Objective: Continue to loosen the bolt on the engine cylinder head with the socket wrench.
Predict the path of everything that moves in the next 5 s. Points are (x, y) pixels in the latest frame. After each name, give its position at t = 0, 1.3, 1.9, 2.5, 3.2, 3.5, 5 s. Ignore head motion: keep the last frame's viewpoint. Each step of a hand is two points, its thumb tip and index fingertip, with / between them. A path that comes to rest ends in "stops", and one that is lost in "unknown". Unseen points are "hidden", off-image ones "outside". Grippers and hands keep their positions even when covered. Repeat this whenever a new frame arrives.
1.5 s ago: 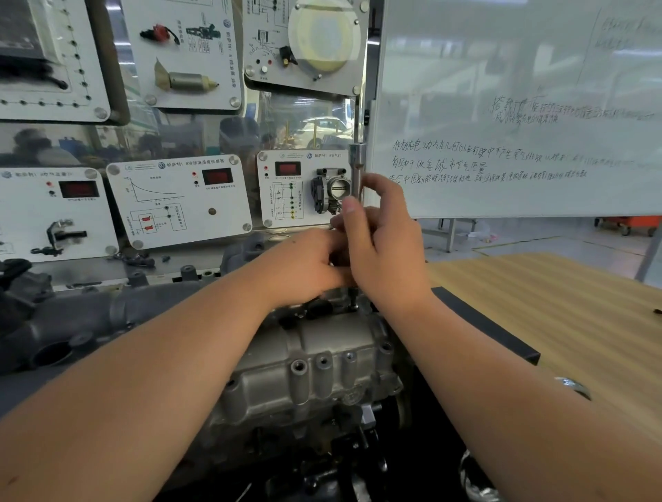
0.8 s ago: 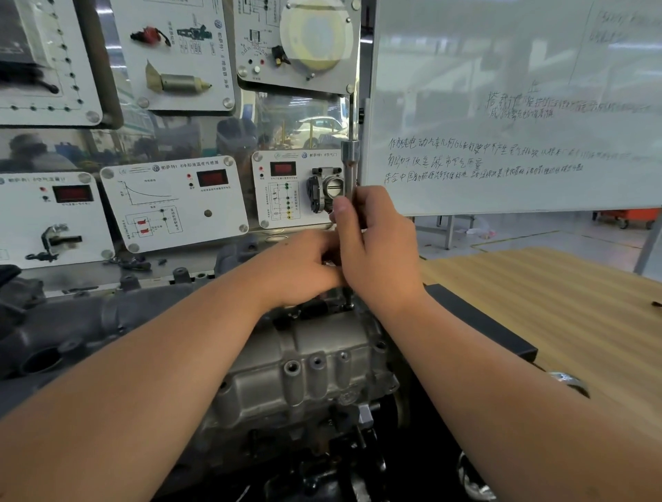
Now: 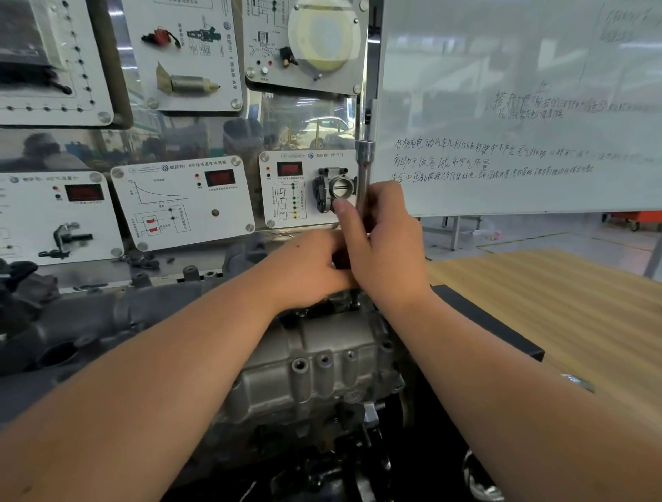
left hand: (358, 276)/(368, 268) (360, 268)/(369, 266) (359, 269)/(367, 266) (359, 268)/(374, 259) (359, 267)/(381, 269) (365, 263)/(379, 262) (363, 267)/(378, 260)
right hand: (337, 200)/(358, 203) (344, 194)/(352, 197) (340, 200)/(358, 194) (353, 192)/(356, 215) (349, 195)/(355, 180) (361, 193)/(356, 210) (363, 193)/(354, 192)

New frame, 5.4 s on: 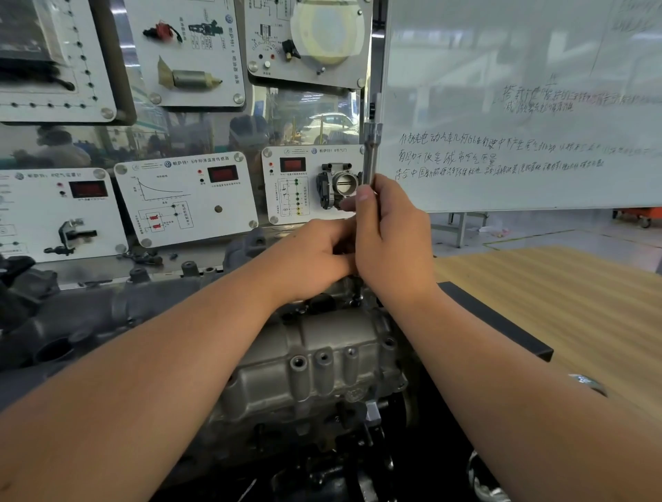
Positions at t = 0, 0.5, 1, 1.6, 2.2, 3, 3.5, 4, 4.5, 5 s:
left hand: (364, 259)/(379, 252) (362, 264)/(384, 257) (364, 265)/(375, 258) (361, 267)/(367, 263) (361, 266)/(370, 260) (360, 262)/(370, 257) (364, 264)/(376, 255) (362, 262)/(369, 258) stops
right hand: (366, 187)/(357, 190) (361, 186)/(349, 198) (361, 183)/(355, 209) (342, 189)/(348, 188) (344, 189)/(355, 199) (355, 185)/(352, 187) (353, 183)/(355, 177) (346, 185)/(352, 187) (344, 187)/(356, 183) (344, 189)/(350, 180)

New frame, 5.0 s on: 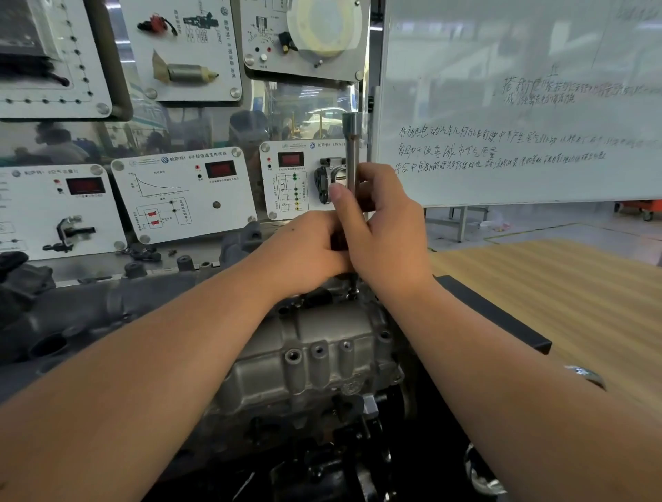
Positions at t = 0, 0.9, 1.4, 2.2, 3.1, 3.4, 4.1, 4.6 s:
chrome socket wrench extension bar: (352, 189) (360, 191) (363, 192) (360, 191) (357, 191) (358, 190) (358, 191) (369, 192)
left hand: (358, 256)/(362, 252) (362, 260)/(374, 251) (365, 258)/(369, 248) (362, 256)/(378, 252) (364, 256)/(381, 248) (357, 258)/(368, 251) (358, 257)/(366, 253) (365, 258)/(388, 247)
right hand: (338, 181)/(345, 172) (344, 178)/(350, 171) (343, 176)/(352, 188) (350, 175)/(349, 169) (349, 173)/(345, 201) (352, 176)/(345, 201) (342, 179)/(353, 162) (349, 174)/(358, 179)

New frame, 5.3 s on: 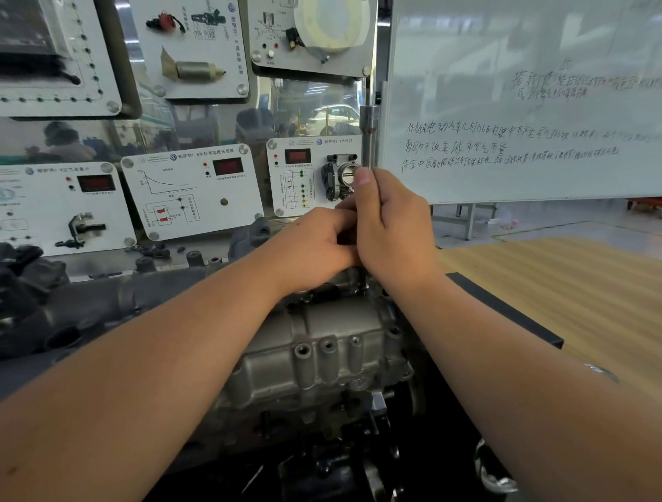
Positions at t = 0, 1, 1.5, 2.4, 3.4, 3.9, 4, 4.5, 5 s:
chrome socket wrench extension bar: (366, 186) (370, 185) (367, 185) (368, 185) (365, 185) (367, 184) (369, 183) (361, 184) (302, 162)
left hand: (367, 253)/(380, 246) (364, 253)/(371, 254) (363, 256)/(366, 261) (369, 252)/(389, 250) (367, 250)/(380, 248) (370, 251)/(394, 246) (369, 252)/(393, 247) (364, 246)/(370, 256) (334, 180)/(323, 213)
right hand: (362, 168)/(356, 199) (351, 174)/(361, 163) (349, 177)/(359, 186) (355, 172)/(361, 184) (363, 173)/(356, 179) (366, 172)/(356, 182) (356, 173)/(359, 160) (360, 170)/(349, 206) (347, 267)/(365, 272)

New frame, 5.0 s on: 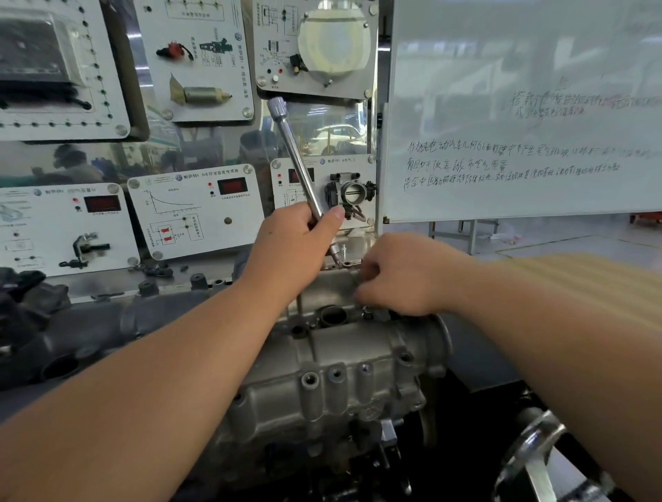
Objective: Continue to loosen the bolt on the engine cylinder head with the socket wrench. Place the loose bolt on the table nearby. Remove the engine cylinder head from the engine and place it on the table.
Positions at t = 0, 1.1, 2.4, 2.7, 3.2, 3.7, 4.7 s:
chrome socket wrench extension bar: (307, 184) (477, 173) outside outside hidden hidden hidden
dark steel bolt: (365, 309) outside hidden hidden hidden hidden hidden
grey metal engine cylinder head: (265, 354) (265, 354) (265, 354) (265, 354) (265, 354) (265, 354) (236, 346)
left hand: (339, 202)/(329, 235) (527, 214)/(490, 251) unknown
right hand: (353, 289)/(371, 294) outside unknown

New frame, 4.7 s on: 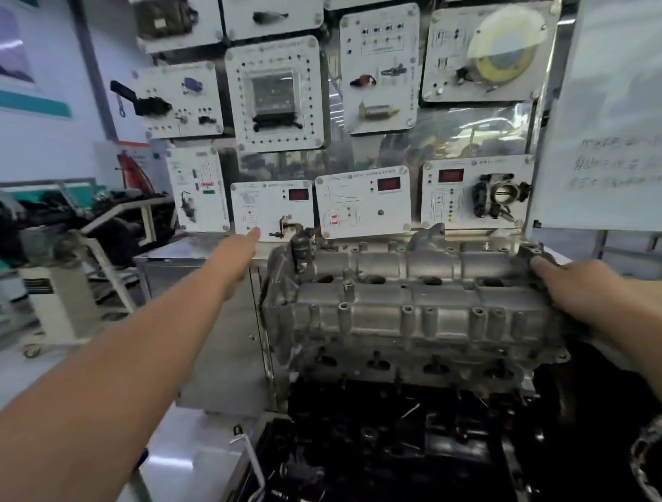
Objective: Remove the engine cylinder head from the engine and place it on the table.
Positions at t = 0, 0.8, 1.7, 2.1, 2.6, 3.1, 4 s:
grey metal engine cylinder head: (409, 295) (402, 298) outside outside outside outside outside
left hand: (258, 229)/(262, 250) (290, 251)/(295, 251) (397, 247)/(417, 270) (653, 363)/(661, 372) outside outside outside
right hand: (531, 257)/(551, 288) (560, 282)/(559, 290) outside unknown

